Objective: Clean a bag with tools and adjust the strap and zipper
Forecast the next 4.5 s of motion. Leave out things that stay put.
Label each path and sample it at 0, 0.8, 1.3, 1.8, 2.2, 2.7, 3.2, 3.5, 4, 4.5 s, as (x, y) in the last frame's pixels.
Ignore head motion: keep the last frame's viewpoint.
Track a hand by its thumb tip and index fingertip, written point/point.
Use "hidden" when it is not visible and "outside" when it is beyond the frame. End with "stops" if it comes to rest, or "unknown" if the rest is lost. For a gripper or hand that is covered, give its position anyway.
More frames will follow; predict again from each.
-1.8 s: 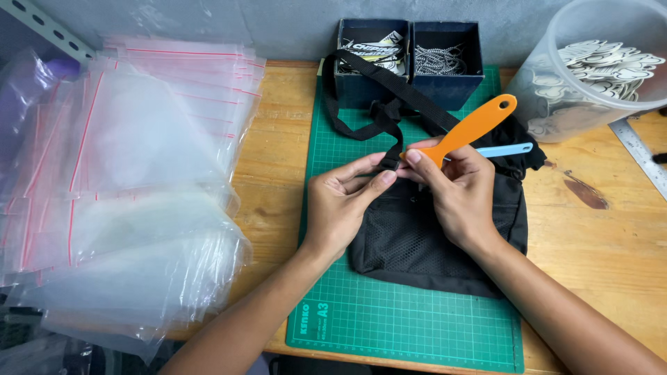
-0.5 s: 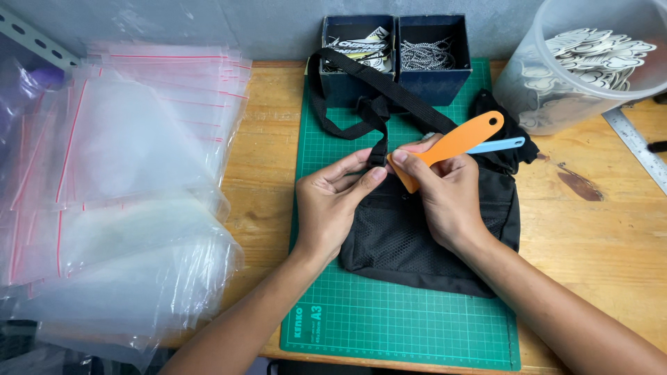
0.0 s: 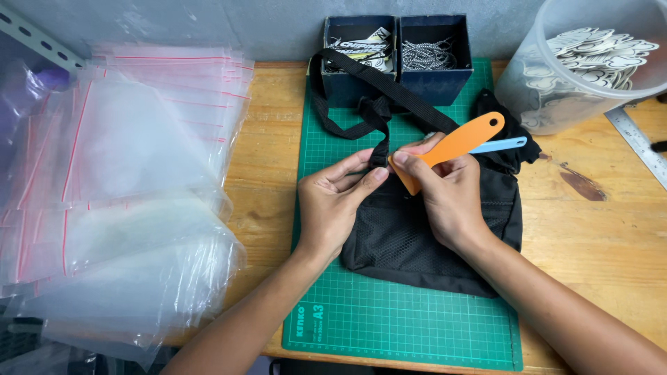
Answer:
black shoulder bag with strap: (427, 235) (426, 235) (428, 235) (426, 236) (427, 235) (427, 236) (428, 237) (428, 236) (435, 228) (416, 221)
orange plastic scraper: (450, 148) (452, 150) (459, 152) (453, 149) (456, 146) (456, 153) (468, 149) (480, 156) (533, 149) (572, 203)
left hand: (388, 172)/(373, 149) (388, 174)/(374, 150) (392, 178)/(377, 152) (390, 177)/(376, 153) (391, 177)/(377, 153) (388, 172)/(379, 151) (392, 175)/(381, 152) (387, 174)/(379, 153) (378, 170)/(373, 147) (352, 161)/(352, 142)
right hand: (399, 154)/(407, 151) (396, 157)/(405, 152) (398, 156)/(407, 151) (402, 154)/(406, 149) (403, 155)/(410, 152) (399, 157)/(408, 153) (407, 150)/(409, 146) (409, 148)/(416, 144) (527, 182)/(513, 150) (515, 148)/(521, 139)

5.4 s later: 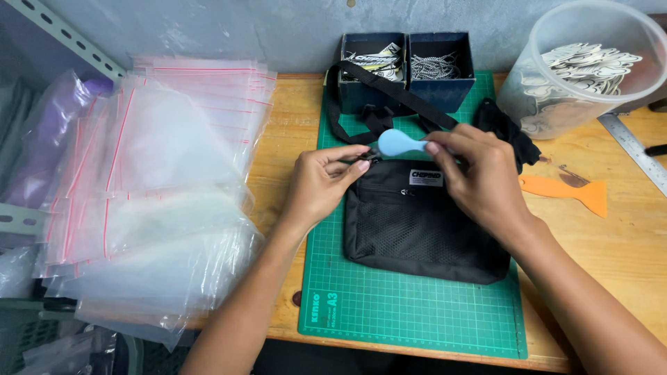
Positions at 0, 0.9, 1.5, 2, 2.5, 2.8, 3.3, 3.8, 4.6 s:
black shoulder bag with strap: (425, 221) (417, 222) (419, 215) (425, 209) (419, 207) (414, 208) stops
light blue cleaning brush: (417, 145) (382, 178) (397, 168) (434, 166) (500, 144) (488, 143) (466, 156) (391, 176) (409, 180)
left hand: (366, 164)/(365, 144) (349, 174)/(354, 156) (360, 175)/(353, 152) (379, 191)/(381, 163) (364, 186)/(375, 160) (360, 185)/(371, 161) (354, 169)/(358, 136) (348, 172)/(348, 149) (349, 174)/(339, 157)
right hand: (429, 147)/(423, 142) (394, 181)/(394, 178) (416, 172)/(415, 167) (452, 169)/(449, 170) (516, 140)/(516, 146) (499, 146)/(494, 149) (480, 157)/(470, 160) (404, 181)/(403, 179) (423, 181)/(423, 177)

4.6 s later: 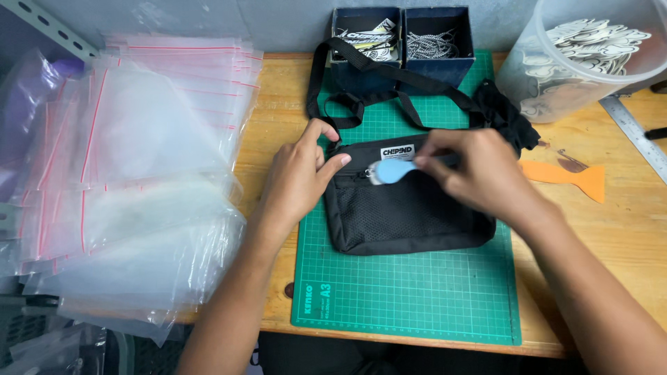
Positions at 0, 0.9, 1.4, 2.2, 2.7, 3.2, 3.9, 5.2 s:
black shoulder bag with strap: (406, 198) (404, 193) (407, 194) (404, 190) (406, 190) (404, 191) (404, 186) (411, 184)
light blue cleaning brush: (409, 167) (403, 200) (464, 185) (470, 213) (456, 166) (391, 194) (466, 157) (515, 142)
left hand: (343, 159)/(333, 141) (344, 159)/(331, 131) (363, 247)/(359, 179) (361, 252)/(356, 164) (360, 254)/(360, 163) (358, 254)/(358, 148) (395, 217)/(373, 148) (482, 259)/(465, 220)
right hand: (420, 167)/(420, 163) (410, 190)/(408, 193) (470, 175)/(473, 181) (478, 203)/(474, 214) (462, 161)/(466, 164) (390, 197)/(393, 197) (469, 154)/(480, 156) (528, 135)/(532, 146)

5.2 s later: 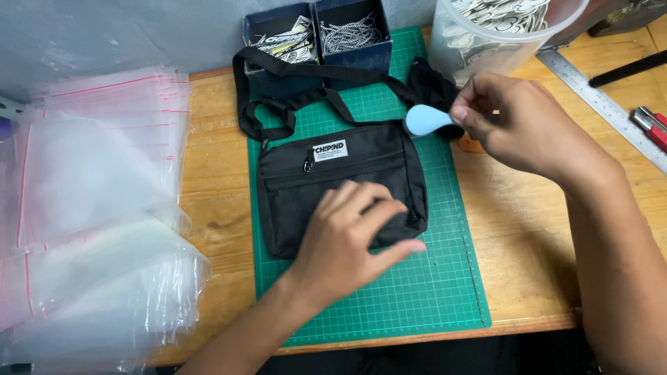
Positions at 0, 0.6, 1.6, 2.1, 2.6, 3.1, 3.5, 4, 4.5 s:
black shoulder bag with strap: (342, 185) (321, 183) (299, 182) (291, 181) (283, 176) (288, 178) (303, 176) (319, 155) (317, 157)
light blue cleaning brush: (446, 119) (415, 162) (403, 169) (378, 185) (378, 167) (409, 114) (416, 114) (419, 129) (417, 132)
left hand: (424, 249)/(403, 212) (368, 214)/(355, 223) (357, 209)/(334, 219) (343, 200)/(323, 214) (346, 200)/(324, 216) (340, 194)/(323, 210) (354, 201)/(354, 193) (344, 206)/(333, 198) (331, 182)/(333, 176)
right hand: (456, 110)/(463, 121) (422, 157)/(430, 162) (403, 161)/(413, 165) (359, 204)/(373, 193) (381, 168)/(382, 179) (411, 116)/(410, 126) (419, 115)/(427, 139) (419, 134)/(427, 128) (414, 139)/(431, 132)

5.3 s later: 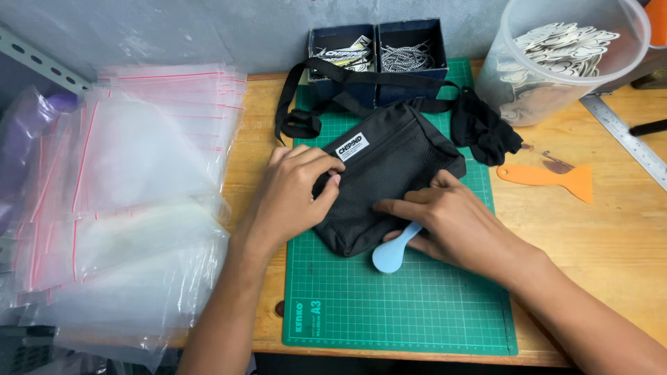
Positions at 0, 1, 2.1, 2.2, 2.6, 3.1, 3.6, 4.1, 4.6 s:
black shoulder bag with strap: (384, 175) (388, 163) (382, 153) (379, 150) (402, 129) (396, 191) (399, 192) (387, 195) (388, 195)
light blue cleaning brush: (402, 240) (467, 165) (427, 183) (430, 188) (499, 137) (487, 170) (439, 139) (366, 165) (371, 178)
left hand: (336, 177)/(342, 174) (390, 213)/(392, 210) (383, 189)/(383, 192) (390, 197)/(384, 179) (260, 120)/(234, 97) (334, 185)/(312, 191) (339, 230)/(329, 170) (329, 234)/(317, 172) (325, 155)/(311, 150)
right hand: (387, 238)/(375, 208) (459, 164)/(441, 150) (409, 220)/(414, 150) (426, 186)/(434, 176) (474, 149)/(476, 128) (476, 187)/(499, 196) (445, 141)/(448, 138) (373, 166)/(367, 161) (372, 178)/(368, 171)

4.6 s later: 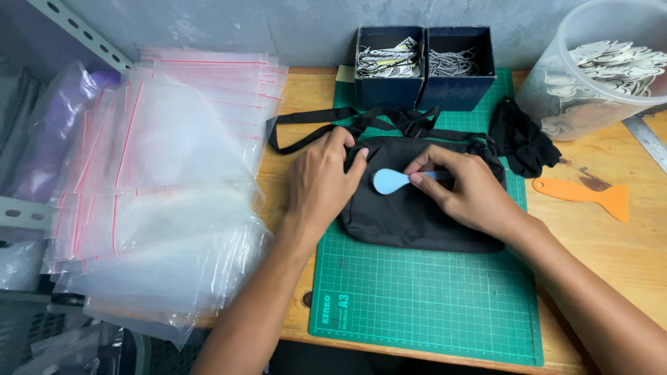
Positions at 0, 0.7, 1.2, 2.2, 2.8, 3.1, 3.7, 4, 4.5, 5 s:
light blue cleaning brush: (409, 179) (407, 155) (456, 138) (500, 155) (506, 151) (517, 172) (454, 216) (394, 234) (500, 186) (515, 128)
left hand: (363, 153)/(349, 147) (358, 153)/(356, 164) (367, 164)/(356, 162) (394, 245)/(397, 165) (389, 247)/(391, 166) (389, 247)/(390, 166) (370, 256)/(384, 170) (360, 268)/(386, 167) stops
right hand: (411, 179)/(406, 172) (411, 158)/(409, 149) (462, 143)/(463, 137) (514, 161)/(504, 154) (508, 162)/(506, 162) (532, 172)/(530, 168) (461, 215)/(459, 216) (397, 241)/(395, 236) (514, 183)/(507, 184) (522, 123)/(527, 129)

